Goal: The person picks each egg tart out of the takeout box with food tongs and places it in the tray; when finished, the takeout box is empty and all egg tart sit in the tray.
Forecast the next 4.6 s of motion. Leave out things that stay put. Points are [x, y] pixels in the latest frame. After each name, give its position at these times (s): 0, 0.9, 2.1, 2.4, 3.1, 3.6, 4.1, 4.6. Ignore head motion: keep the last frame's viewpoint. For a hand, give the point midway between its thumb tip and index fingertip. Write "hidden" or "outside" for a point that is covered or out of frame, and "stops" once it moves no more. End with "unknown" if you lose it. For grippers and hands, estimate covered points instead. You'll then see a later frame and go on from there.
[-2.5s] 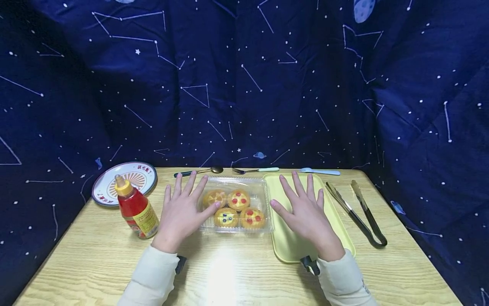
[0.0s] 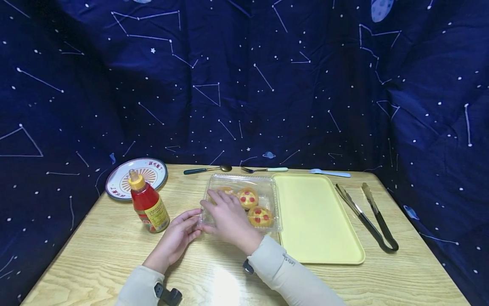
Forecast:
right hand: [207, 214] [207, 212] [237, 207] [248, 208] [260, 207] [260, 207] [262, 199] [269, 176]

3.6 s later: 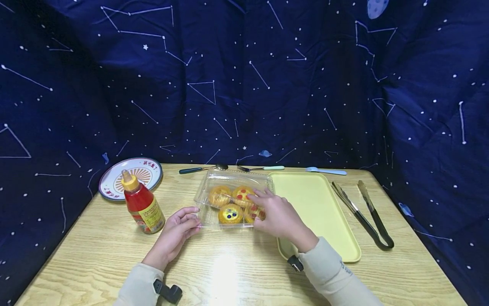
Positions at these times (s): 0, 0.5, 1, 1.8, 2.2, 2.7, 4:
clear plastic takeout box with hinged lid: [235, 198] [235, 198] [236, 195] [237, 183] [238, 178] stops
right hand: [256, 207] [258, 199] [266, 175] [281, 144] [282, 144] [276, 161] [284, 168]

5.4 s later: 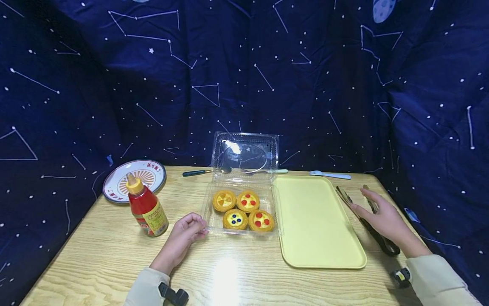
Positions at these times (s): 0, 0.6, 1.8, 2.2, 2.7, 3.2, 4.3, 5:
metal food tongs with black handle: [368, 218] [369, 220] [370, 209] [351, 194] [326, 189] [296, 192] [245, 203] [242, 205]
right hand: [361, 195] [371, 209] [373, 204] [357, 196] [336, 194] [306, 197] [256, 207] [251, 210]

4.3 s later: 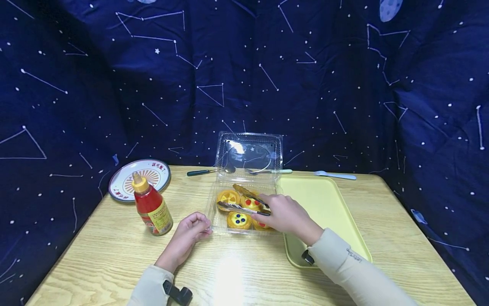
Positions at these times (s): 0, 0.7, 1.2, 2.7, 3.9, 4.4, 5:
metal food tongs with black handle: [249, 203] [247, 205] [249, 201] [313, 192] [316, 195] [310, 190] [291, 195]
egg tart with yellow fruit pieces: [228, 201] [229, 201] [230, 195] [292, 179] [297, 189] stops
right hand: [260, 207] [255, 210] [258, 204] [320, 195] [325, 199] [320, 196] [303, 200]

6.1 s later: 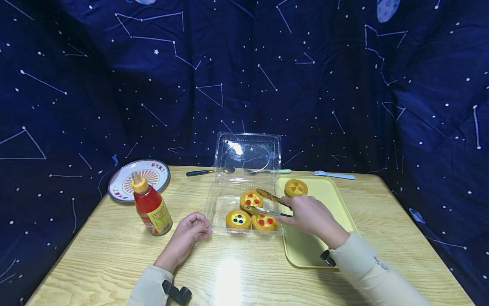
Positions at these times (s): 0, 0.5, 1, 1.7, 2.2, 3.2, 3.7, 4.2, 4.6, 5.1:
metal food tongs with black handle: [274, 207] [270, 206] [269, 206] [275, 199] [291, 193] [336, 194] [338, 197] [340, 196] [336, 192] [314, 193]
egg tart with red berries: [251, 201] [250, 201] [249, 202] [254, 192] [269, 183] [316, 182] [320, 188] stops
right hand: [283, 210] [279, 212] [277, 210] [284, 204] [301, 198] [343, 198] [345, 201] [347, 200] [346, 196] [325, 197]

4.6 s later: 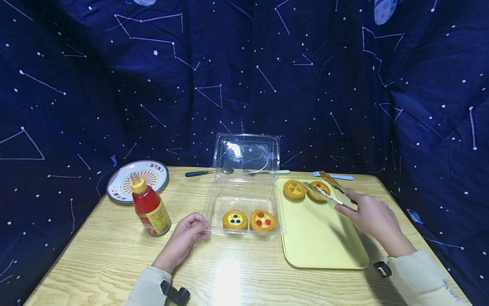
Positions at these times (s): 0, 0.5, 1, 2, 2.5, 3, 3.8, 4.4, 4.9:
metal food tongs with black handle: [335, 192] [313, 193] [292, 205] [265, 216] [260, 216] [257, 218] [263, 210] [290, 205] [313, 208]
egg tart with blueberries: [235, 221] [235, 221] [235, 221] [235, 221] [235, 218] [235, 218] [240, 206] [266, 195] [288, 198]
right hand: [344, 197] [323, 197] [302, 206] [274, 217] [270, 217] [266, 219] [273, 212] [300, 206] [322, 211]

